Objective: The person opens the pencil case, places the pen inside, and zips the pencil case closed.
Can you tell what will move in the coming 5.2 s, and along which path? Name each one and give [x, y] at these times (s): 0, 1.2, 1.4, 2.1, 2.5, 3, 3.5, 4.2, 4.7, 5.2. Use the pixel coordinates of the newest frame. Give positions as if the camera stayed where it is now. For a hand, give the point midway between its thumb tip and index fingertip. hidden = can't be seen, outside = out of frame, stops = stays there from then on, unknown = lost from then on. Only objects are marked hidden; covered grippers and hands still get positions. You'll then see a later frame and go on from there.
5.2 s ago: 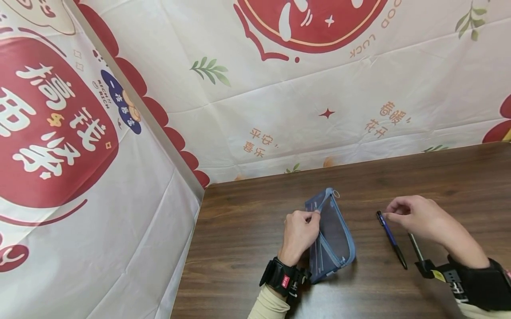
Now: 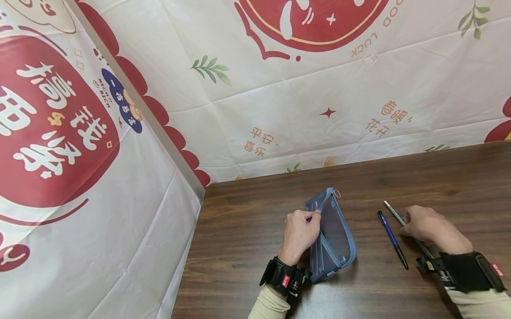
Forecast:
light teal pencil: [407, 229] [399, 226] [398, 226] [393, 227] [389, 227] [382, 229] [379, 230] [372, 234] [366, 238] [361, 244]
right hand: [414, 229] [402, 221] [401, 221] [395, 222] [390, 222] [384, 223] [380, 224] [374, 225] [368, 230] [361, 235]

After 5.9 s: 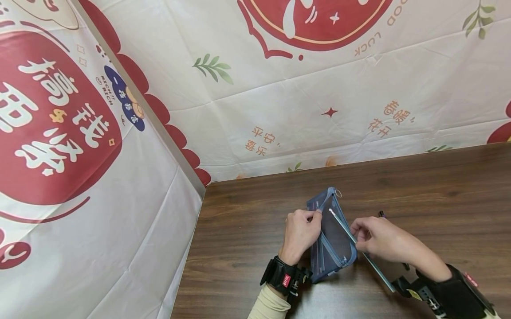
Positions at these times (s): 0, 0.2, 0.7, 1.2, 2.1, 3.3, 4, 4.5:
light teal pencil: [361, 249] [361, 250] [361, 251] [359, 248] [356, 242] [354, 235] [353, 233] [349, 235]
left hand: [325, 220] [326, 220] [326, 220] [326, 221] [327, 221] [332, 224] stops
right hand: [361, 241] [361, 241] [359, 242] [359, 238] [358, 231] [360, 222] [359, 221] [354, 222]

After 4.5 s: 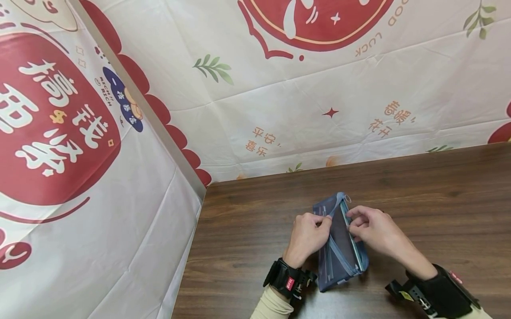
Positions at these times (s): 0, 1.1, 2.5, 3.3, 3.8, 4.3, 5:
blue and black pen: [383, 215] [383, 215] [383, 215] [383, 215] [383, 215] [383, 215] [399, 242]
right hand: [356, 223] [354, 227] [372, 227] [379, 232] [387, 232] [396, 231] [402, 234]

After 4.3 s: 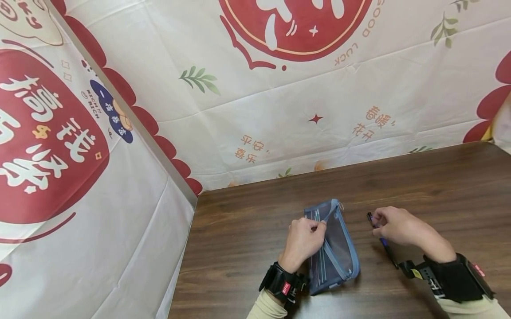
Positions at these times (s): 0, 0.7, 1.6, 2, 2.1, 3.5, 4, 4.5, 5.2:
blue and black pen: [383, 241] [384, 241] [383, 241] [382, 240] [382, 240] [374, 227] [369, 225] [368, 226] [365, 229]
right hand: [381, 230] [387, 233] [387, 236] [387, 236] [387, 237] [379, 222] [375, 221] [372, 221] [370, 224]

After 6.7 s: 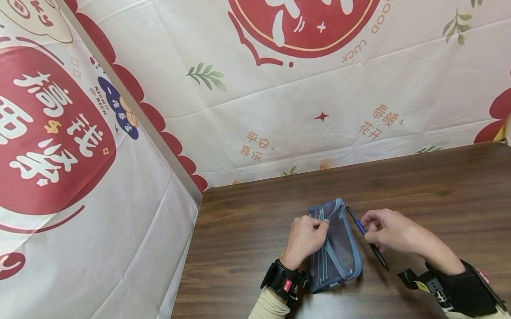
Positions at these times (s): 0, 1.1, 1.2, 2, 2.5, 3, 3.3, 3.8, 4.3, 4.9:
blue mesh pencil case: [335, 245] [334, 245] [334, 245] [335, 244] [335, 244] [336, 244] [336, 245] [333, 241] [329, 237] [327, 234]
blue and black pen: [367, 237] [360, 234] [357, 234] [352, 235] [347, 234] hidden hidden hidden hidden [319, 226]
left hand: [331, 230] [331, 230] [331, 230] [331, 229] [333, 229] [333, 228] [333, 228] [328, 224] [321, 221] [315, 217]
right hand: [370, 233] [363, 230] [362, 230] [356, 230] [351, 229] [350, 229] [349, 230] [351, 230] [357, 242] [357, 257]

